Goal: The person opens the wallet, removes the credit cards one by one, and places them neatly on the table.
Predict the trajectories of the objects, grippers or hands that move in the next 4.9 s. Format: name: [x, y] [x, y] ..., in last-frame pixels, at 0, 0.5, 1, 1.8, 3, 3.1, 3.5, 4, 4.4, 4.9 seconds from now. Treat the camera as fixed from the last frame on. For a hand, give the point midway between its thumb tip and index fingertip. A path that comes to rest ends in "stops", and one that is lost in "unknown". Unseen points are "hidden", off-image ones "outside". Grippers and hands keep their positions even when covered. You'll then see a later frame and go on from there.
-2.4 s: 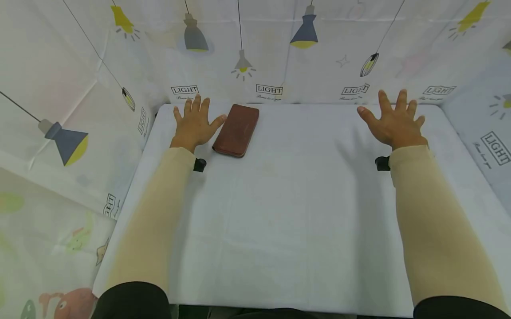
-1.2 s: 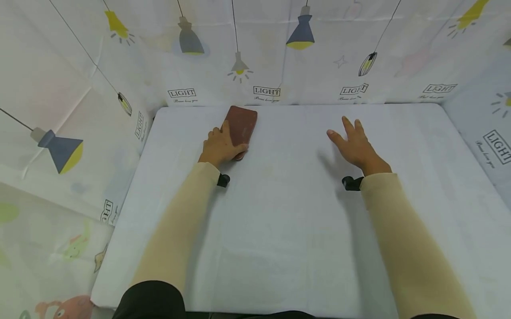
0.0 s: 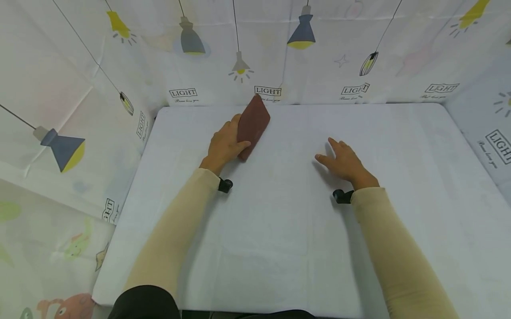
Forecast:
brown leather zip wallet: [253, 128] [265, 134] [279, 140] [290, 156] [293, 154] [293, 154] [292, 152] [289, 151] stops
left hand: [252, 129] [264, 135] [275, 139] [282, 151] [280, 166] [279, 165] [277, 162] [272, 157] [267, 150] [267, 149]
right hand: [327, 147] [326, 149] [325, 147] [325, 143] [328, 146] [328, 146] [327, 144] [325, 142] [323, 154] [322, 156]

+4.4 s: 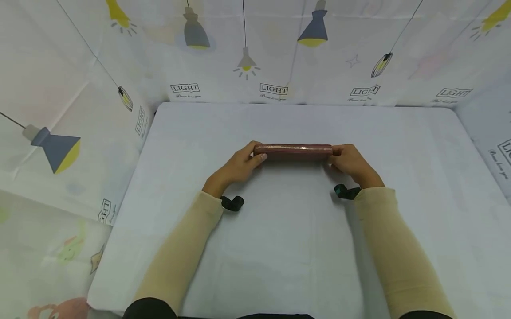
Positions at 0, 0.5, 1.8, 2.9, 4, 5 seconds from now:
right hand: [330, 158] [329, 160] [324, 141] [290, 141] [270, 140] [269, 137]

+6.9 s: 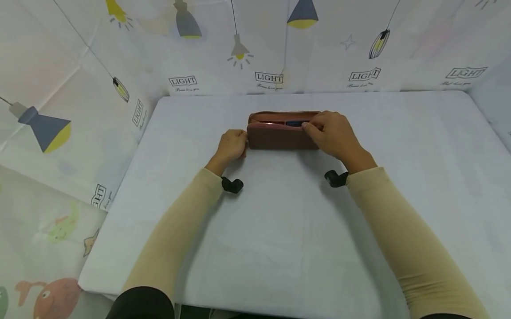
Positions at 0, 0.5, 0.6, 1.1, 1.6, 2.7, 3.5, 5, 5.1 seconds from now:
left hand: [253, 139] [256, 138] [256, 138] [260, 117] [267, 122] [267, 129] [268, 133] unknown
right hand: [314, 131] [308, 131] [307, 132] [307, 134] [302, 125] [289, 125] [287, 127] stops

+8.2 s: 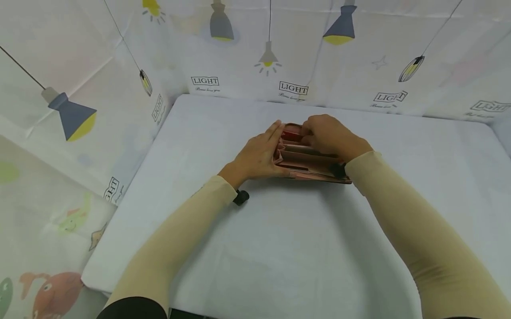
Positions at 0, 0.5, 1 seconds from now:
red VIP card: [294, 136] [297, 129] [327, 115]
right hand: [307, 140] [315, 132] [345, 117]

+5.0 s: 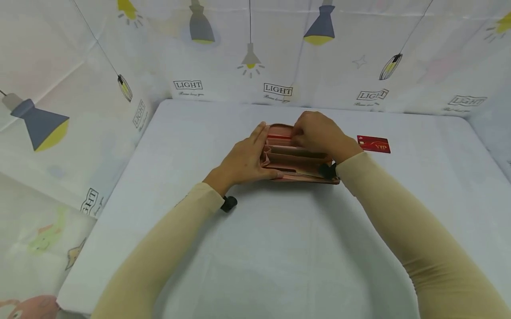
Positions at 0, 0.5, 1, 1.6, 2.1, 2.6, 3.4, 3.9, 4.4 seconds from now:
red card with black stripe: [281, 137] [281, 137] [284, 137] [287, 129] [301, 113] [368, 100] [430, 138] [417, 145] [412, 145]
right hand: [299, 141] [300, 139] [302, 138] [307, 131] [325, 115] [392, 102] [455, 129] [437, 136] [430, 138]

